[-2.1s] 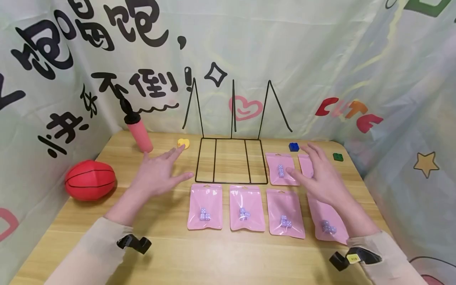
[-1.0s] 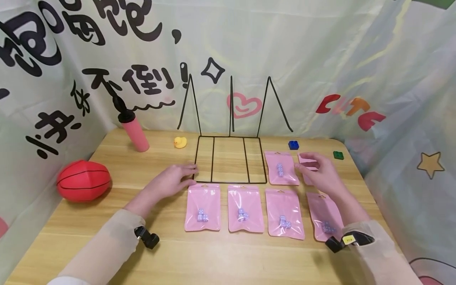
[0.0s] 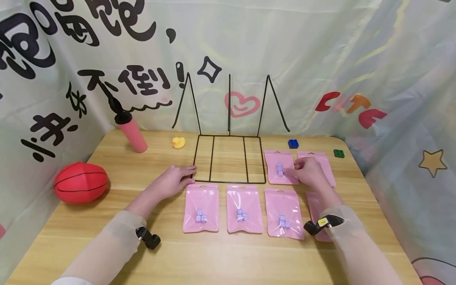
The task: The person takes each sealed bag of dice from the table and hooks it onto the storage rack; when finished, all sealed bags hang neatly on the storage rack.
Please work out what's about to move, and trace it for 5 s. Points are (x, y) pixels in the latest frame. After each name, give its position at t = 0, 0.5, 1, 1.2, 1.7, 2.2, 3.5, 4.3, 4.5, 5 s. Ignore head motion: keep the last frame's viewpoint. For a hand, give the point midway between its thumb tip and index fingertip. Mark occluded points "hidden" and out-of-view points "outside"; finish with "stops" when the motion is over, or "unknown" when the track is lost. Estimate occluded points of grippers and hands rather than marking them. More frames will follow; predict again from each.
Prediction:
pink sealed bag of dice: (281, 167) (279, 167) (279, 167) (280, 168) (282, 159) (284, 158) (281, 146) (274, 124) (273, 119) (272, 115)
right hand: (294, 168) (294, 169) (295, 166) (296, 165) (300, 162) (301, 162) (295, 150) (287, 131) (285, 126) (283, 120)

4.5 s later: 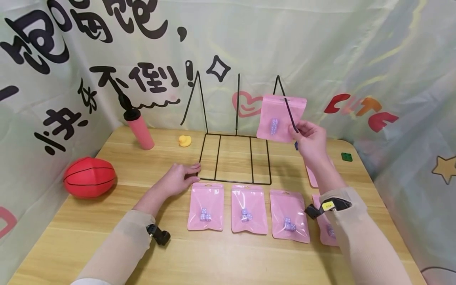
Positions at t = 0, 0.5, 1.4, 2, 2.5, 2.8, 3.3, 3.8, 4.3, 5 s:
pink sealed bag of dice: (313, 178) (313, 178) (313, 178) (313, 178) (313, 178) (319, 170) (323, 168) (325, 162) (315, 162) (292, 151)
right hand: (293, 126) (292, 121) (311, 147) (337, 170) (342, 174) (340, 175) (340, 175) (340, 170) (325, 168) (305, 158)

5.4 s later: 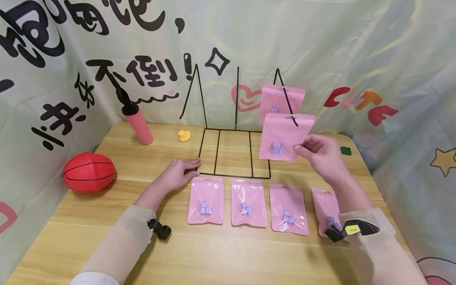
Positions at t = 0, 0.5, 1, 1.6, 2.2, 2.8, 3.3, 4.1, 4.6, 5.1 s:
pink sealed bag of dice: (285, 138) (281, 124) (282, 121) stops
pink sealed bag of dice: (326, 211) (326, 211) (326, 211) (326, 211) (326, 211) (326, 211) (326, 211) (331, 212) (331, 212) (337, 207)
right hand: (299, 146) (294, 134) (296, 131) (314, 148) (337, 176) (350, 201) (354, 214) (347, 210) (344, 209) (350, 205)

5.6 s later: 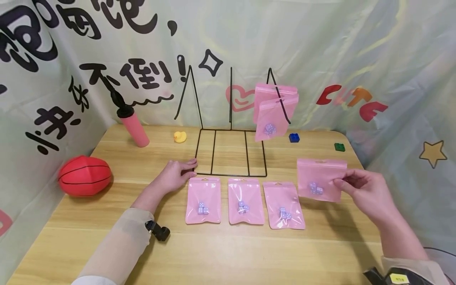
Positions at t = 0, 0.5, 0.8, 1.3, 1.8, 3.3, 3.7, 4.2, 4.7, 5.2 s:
pink sealed bag of dice: (321, 180) (295, 164) (279, 159) (255, 153) (234, 145) (230, 116) (230, 113) stops
right hand: (340, 180) (312, 165) (297, 160) (274, 155) (255, 147) (247, 119) (248, 115) (250, 115) (259, 129) (278, 145)

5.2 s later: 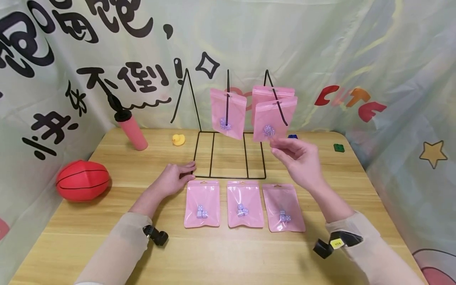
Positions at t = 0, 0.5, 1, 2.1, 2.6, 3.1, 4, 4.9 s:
pink sealed bag of dice: (284, 208) (284, 208) (284, 208) (284, 208) (276, 208) (285, 202) (293, 187) (277, 168)
right hand: (276, 147) (294, 163) (309, 176) (306, 203) (300, 204) (305, 202) (310, 190) (294, 173)

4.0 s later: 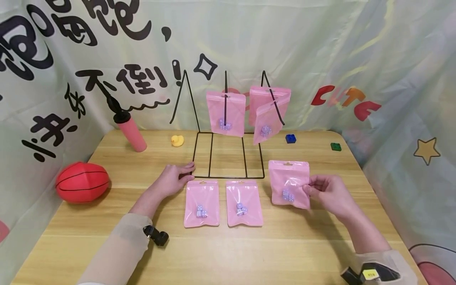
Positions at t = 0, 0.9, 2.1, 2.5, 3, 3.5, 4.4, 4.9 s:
pink sealed bag of dice: (289, 184) (274, 166) (225, 145) (226, 139) (225, 133) (225, 129) stops
right hand: (308, 188) (292, 172) (246, 149) (245, 144) (243, 138) (243, 134) (254, 145) (264, 158)

